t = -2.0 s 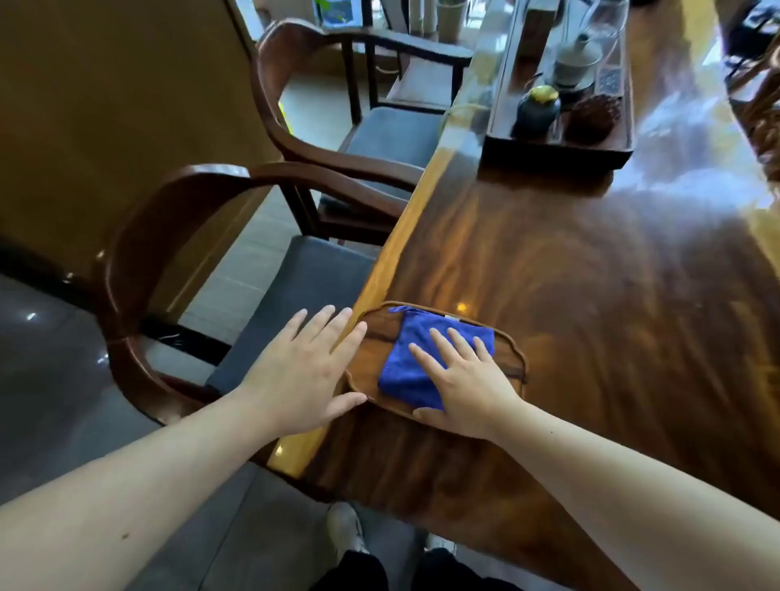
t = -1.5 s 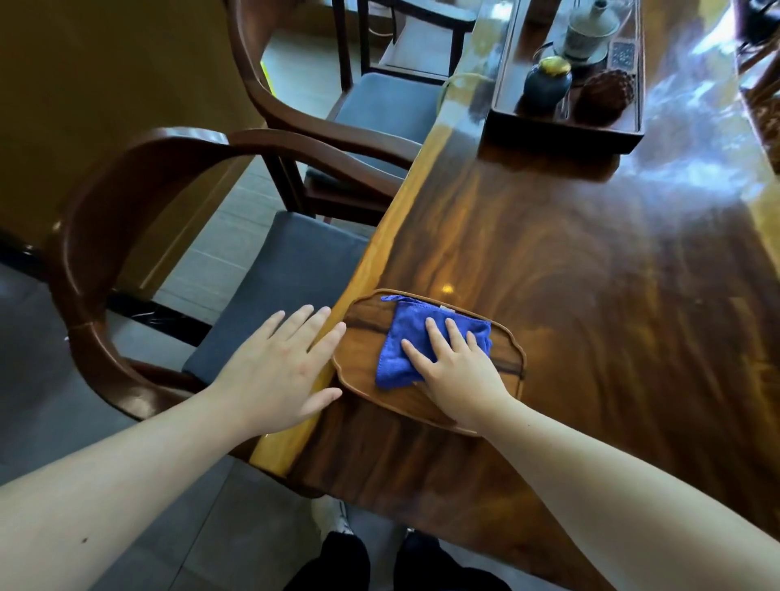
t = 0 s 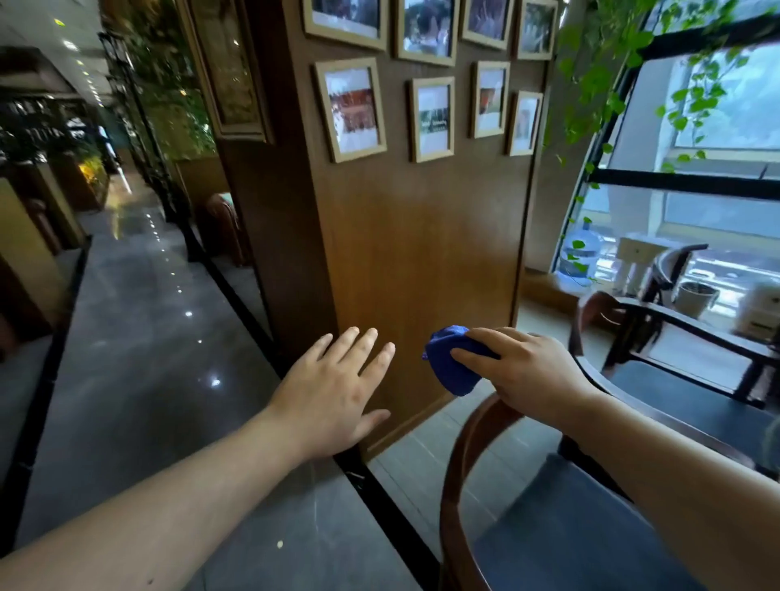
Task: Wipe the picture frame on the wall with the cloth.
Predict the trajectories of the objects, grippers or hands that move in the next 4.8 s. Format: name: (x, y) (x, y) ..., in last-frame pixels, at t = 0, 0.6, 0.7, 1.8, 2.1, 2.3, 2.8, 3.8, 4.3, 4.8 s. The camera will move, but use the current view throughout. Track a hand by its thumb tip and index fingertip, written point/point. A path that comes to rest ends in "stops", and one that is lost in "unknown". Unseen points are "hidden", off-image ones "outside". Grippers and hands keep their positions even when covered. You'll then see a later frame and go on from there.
blue cloth: (458, 358) (394, 242) (392, 229) (432, 140) (435, 97) (427, 100) (427, 116) (437, 128) (441, 130) (442, 48)
left hand: (391, 412)/(386, 343) (352, 256)/(349, 218) (348, 239)/(345, 204) (406, 145)/(402, 118) (419, 118)/(415, 90) (422, 114)/(419, 79) (420, 133)/(415, 88) (420, 134)/(414, 90) (421, 135)/(414, 90) (421, 91)/(412, 64)
right hand: (503, 380)/(462, 350) (424, 258)/(396, 232) (418, 244)/(393, 218) (443, 147)/(432, 129) (445, 101)/(439, 87) (434, 108)/(429, 93) (427, 130)/(427, 113) (437, 140)/(439, 125) (446, 140)/(446, 128) (442, 62)/(445, 42)

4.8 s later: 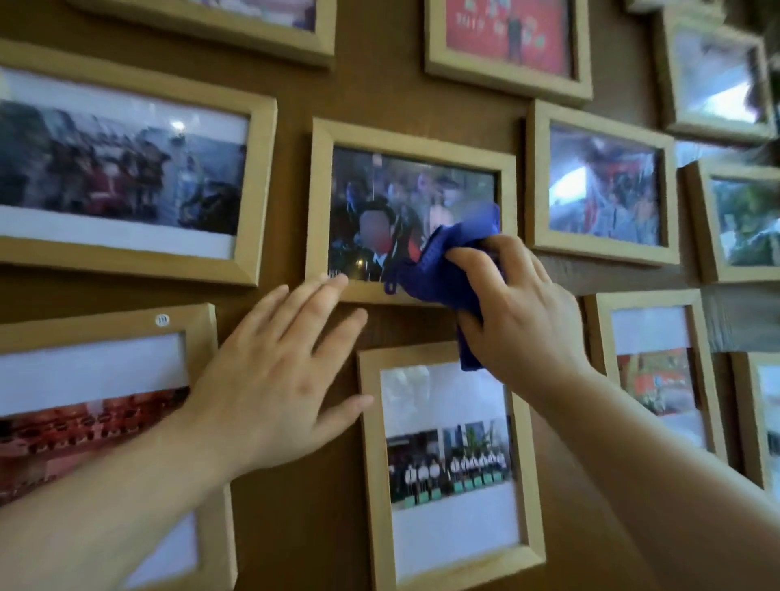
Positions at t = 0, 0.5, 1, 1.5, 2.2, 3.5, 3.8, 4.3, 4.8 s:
blue cloth: (451, 268) (364, 194) (395, 208) (463, 227) (314, 195) (90, 160) (21, 195) (125, 169) (183, 151)
left hand: (368, 390)/(351, 312) (353, 287)/(307, 213) (356, 292)/(303, 214) (355, 296)/(298, 217) (208, 258)/(152, 163) (12, 256)/outside (4, 254)/outside (3, 254)/outside outside
right hand: (459, 303)/(458, 252) (365, 226)/(371, 184) (404, 246)/(404, 203) (475, 260)/(473, 222) (336, 235)/(322, 183) (119, 196)/(98, 141) (54, 232)/(41, 201) (149, 196)/(132, 152) (194, 160)/(186, 105)

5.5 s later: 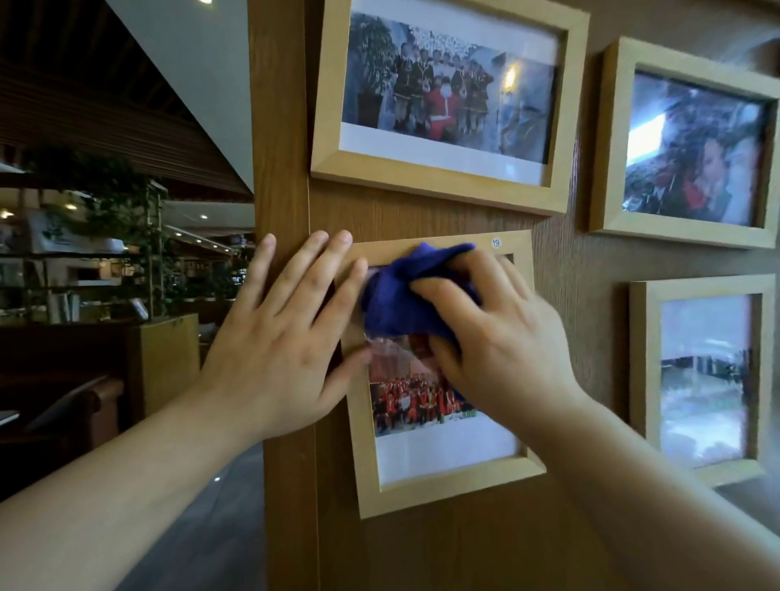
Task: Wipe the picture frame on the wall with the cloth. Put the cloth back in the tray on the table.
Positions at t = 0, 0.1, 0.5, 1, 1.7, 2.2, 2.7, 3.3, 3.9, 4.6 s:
blue cloth: (412, 292) (406, 348) (450, 298) (415, 436) (423, 438) (568, 362) (766, 453) hidden hidden hidden
left hand: (370, 341)/(353, 258) (360, 331)/(353, 257) (356, 328)/(352, 256) (355, 328)/(350, 255) (357, 331)/(353, 257) (472, 388)/(461, 307) (662, 465)/(651, 379) outside unknown
right hand: (430, 318)/(426, 282) (425, 372)/(416, 343) (463, 319)/(458, 287) (445, 448)/(426, 432) (459, 452)/(436, 434) (602, 377)/(587, 358) outside unknown

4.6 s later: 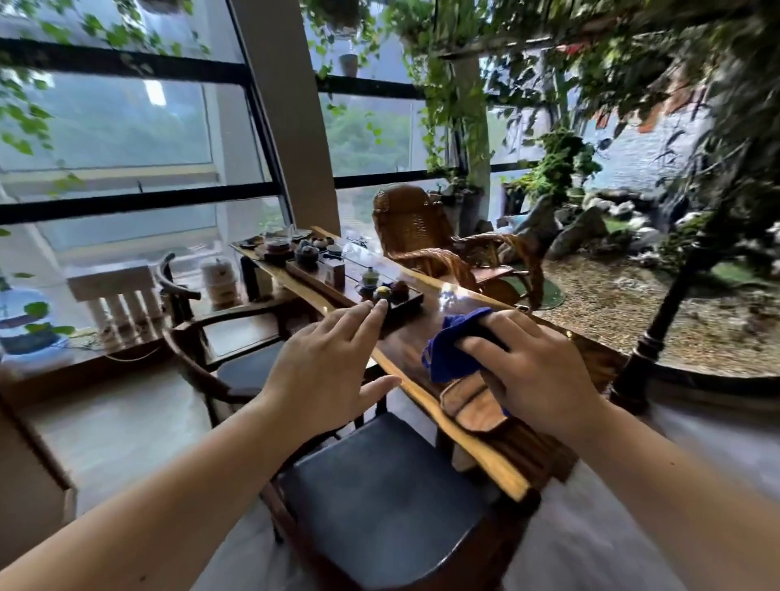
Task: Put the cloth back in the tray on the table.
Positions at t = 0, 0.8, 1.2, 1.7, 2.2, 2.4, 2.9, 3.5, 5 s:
blue cloth: (458, 346) (581, 319) (541, 299) (512, 325) (520, 335) (511, 342) (499, 368) (489, 384) (494, 392)
left hand: (401, 373)/(376, 305) (594, 336)/(544, 309) (548, 316)/(529, 293) (517, 335)/(509, 319) (510, 334)/(509, 331) (506, 337)/(504, 331) (490, 382)/(488, 375) (477, 397)/(471, 386) (500, 414)/(492, 417)
right hand: (480, 356)/(465, 336) (596, 325)/(586, 312) (553, 303)/(544, 295) (522, 327)/(513, 323) (529, 336)/(508, 327) (513, 338)/(504, 356) (513, 363)/(505, 355) (496, 374)/(484, 361) (524, 399)/(518, 396)

